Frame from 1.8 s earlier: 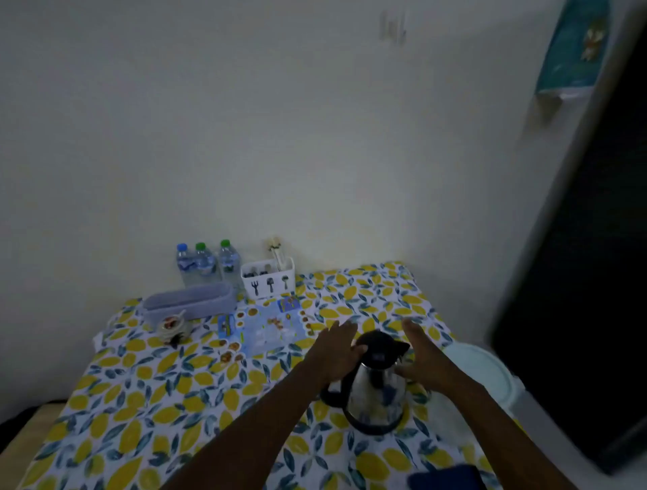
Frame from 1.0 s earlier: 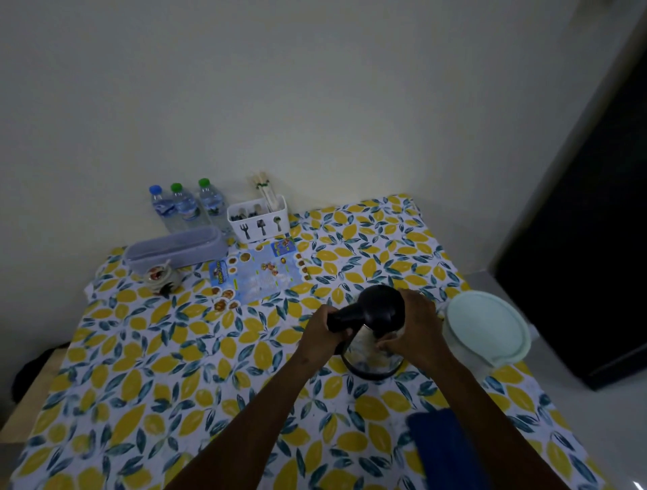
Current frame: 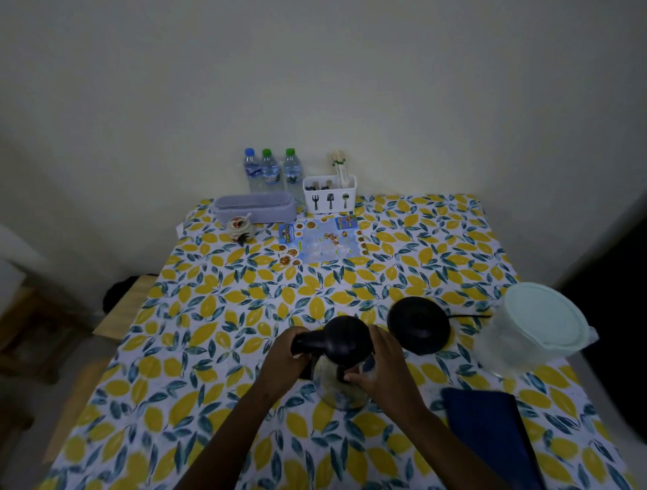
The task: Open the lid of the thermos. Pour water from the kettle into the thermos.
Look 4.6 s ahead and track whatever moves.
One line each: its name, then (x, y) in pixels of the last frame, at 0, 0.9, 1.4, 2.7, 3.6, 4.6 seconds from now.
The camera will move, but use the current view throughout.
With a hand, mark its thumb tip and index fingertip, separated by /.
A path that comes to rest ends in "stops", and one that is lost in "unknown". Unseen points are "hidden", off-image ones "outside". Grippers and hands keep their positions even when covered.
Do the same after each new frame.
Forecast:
clear plastic pitcher with mint lid: (527, 331) (527, 331) (527, 331) (527, 331) (523, 332) (444, 336)
left hand: (317, 349)/(316, 343) (324, 321)/(324, 304) (273, 335)/(281, 325) (584, 343)/(558, 310) (577, 355)/(556, 315) (499, 346)/(455, 298)
right hand: (341, 374)/(370, 322) (348, 385)/(377, 338) (345, 386)/(377, 334) (624, 347)/(613, 348) (571, 326)/(574, 352) (486, 301)/(513, 340)

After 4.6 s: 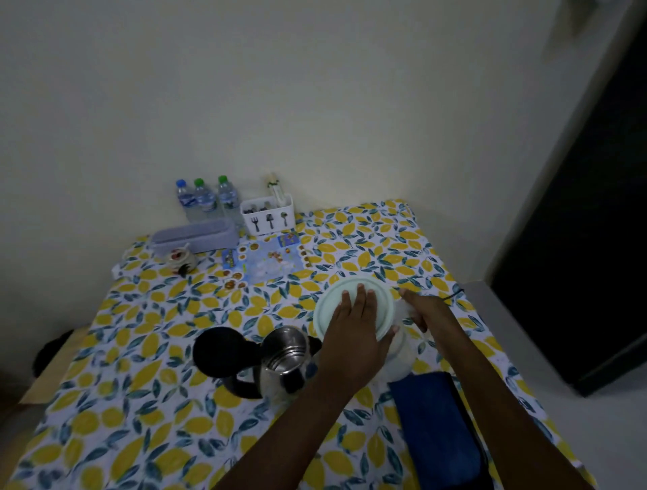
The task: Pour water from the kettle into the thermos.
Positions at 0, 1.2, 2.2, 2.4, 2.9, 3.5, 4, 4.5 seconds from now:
clear plastic pitcher with mint lid: (366, 326) (340, 327) (339, 327) (340, 326) (352, 332) (430, 316) (441, 304) (453, 303)
left hand: (399, 323)/(368, 290) (336, 319)/(314, 291) (336, 320)/(314, 292) (337, 320)/(316, 289) (382, 320)/(356, 300) (455, 326)/(444, 295) (466, 322)/(459, 292) (476, 325)/(470, 294)
right hand: (398, 288)/(420, 317) (335, 272)/(366, 293) (335, 272)/(368, 297) (337, 271)/(368, 295) (381, 288)/(405, 316) (476, 294)/(491, 322) (488, 278)/(482, 287) (505, 288)/(492, 289)

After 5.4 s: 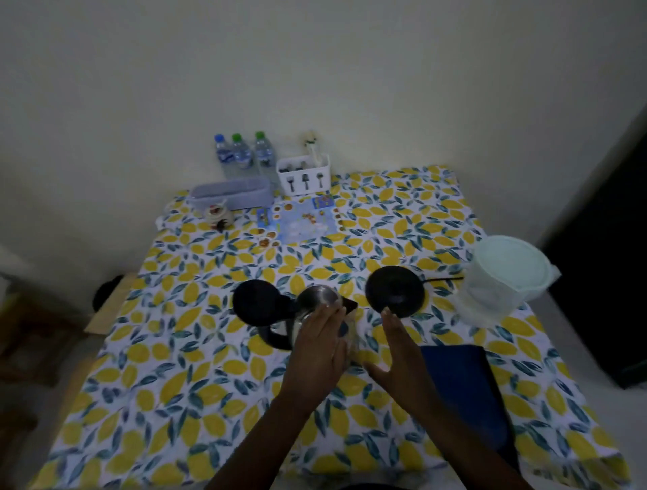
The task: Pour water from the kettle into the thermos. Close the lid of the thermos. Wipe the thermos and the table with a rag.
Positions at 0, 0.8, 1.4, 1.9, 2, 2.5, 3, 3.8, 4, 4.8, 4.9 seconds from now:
steel thermos kettle with black lid and handle: (316, 323) (321, 334) (329, 333) (316, 328) (316, 328) (316, 328) (316, 328) (330, 333) (330, 334) (324, 331) (324, 331)
dark blue rag: (468, 396) (468, 396) (468, 396) (468, 396) (468, 396) (460, 399) (444, 376) (352, 315) (354, 325) (332, 361) (333, 368)
left hand: (345, 334)/(342, 305) (316, 310)/(313, 272) (339, 311)/(327, 278) (364, 329)/(363, 309) (380, 342)/(380, 320) (424, 377)/(425, 354) (417, 361)/(412, 345) (342, 302)/(331, 284) (342, 302)/(331, 286) (330, 304)/(332, 282) (331, 305)/(332, 284)
right hand: (359, 360)/(384, 311) (324, 351)/(353, 301) (327, 352)/(354, 302) (368, 368)/(392, 322) (388, 378)/(408, 335) (434, 408)/(451, 373) (445, 369)/(444, 349) (344, 279)/(330, 291) (350, 294)/(339, 305) (308, 354)/(355, 332) (309, 359)/(350, 339)

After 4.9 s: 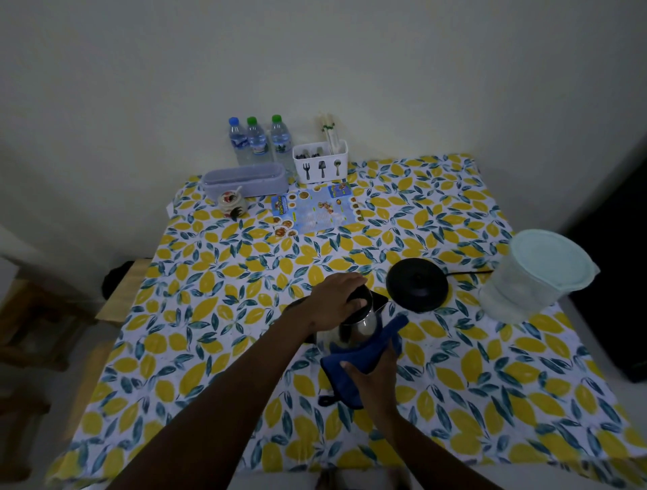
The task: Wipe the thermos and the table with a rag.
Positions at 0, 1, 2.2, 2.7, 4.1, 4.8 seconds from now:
steel thermos kettle with black lid and handle: (350, 325) (347, 323) (348, 324) (328, 287) stops
dark blue rag: (361, 364) (352, 362) (391, 369) (402, 350) (371, 391) (372, 399)
left hand: (363, 301)/(362, 278) (363, 299)/(362, 276) (327, 312)/(313, 304) (308, 282)/(296, 280) (309, 428)/(281, 370) (308, 432)/(281, 372)
right hand: (340, 355)/(379, 335) (332, 350)/(378, 331) (375, 364)/(386, 338) (378, 351)/(393, 326) (357, 408)/(350, 381) (368, 409)/(357, 387)

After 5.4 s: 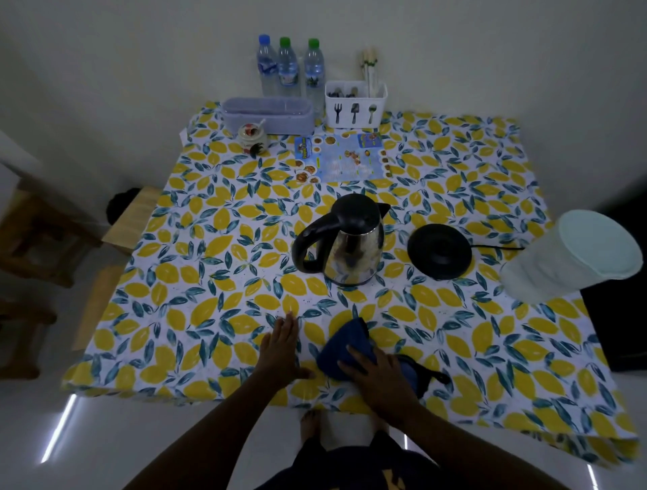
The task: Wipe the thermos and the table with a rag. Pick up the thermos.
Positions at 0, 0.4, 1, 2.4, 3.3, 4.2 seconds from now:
dark blue rag: (369, 364) (402, 315) (434, 340) (379, 351) (511, 356) (502, 335)
left hand: (316, 374)/(293, 316) (317, 374)/(293, 317) (317, 374)/(292, 317) (321, 380)/(293, 318) (407, 359)/(382, 320) (357, 271)/(343, 245)
right hand: (369, 405)/(351, 366) (381, 318)/(377, 288) (422, 357)/(412, 321) (385, 397)/(365, 356) (476, 352)/(483, 340) (384, 283)/(397, 240)

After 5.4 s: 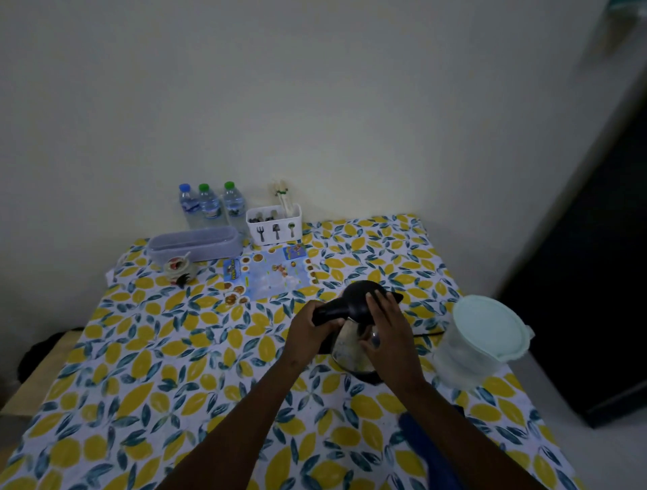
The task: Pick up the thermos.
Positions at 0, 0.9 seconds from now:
steel thermos kettle with black lid and handle: (360, 329) (375, 333)
left hand: (344, 318)/(334, 313) (348, 320)/(334, 300)
right hand: (360, 341)/(372, 294) (380, 326)/(385, 297)

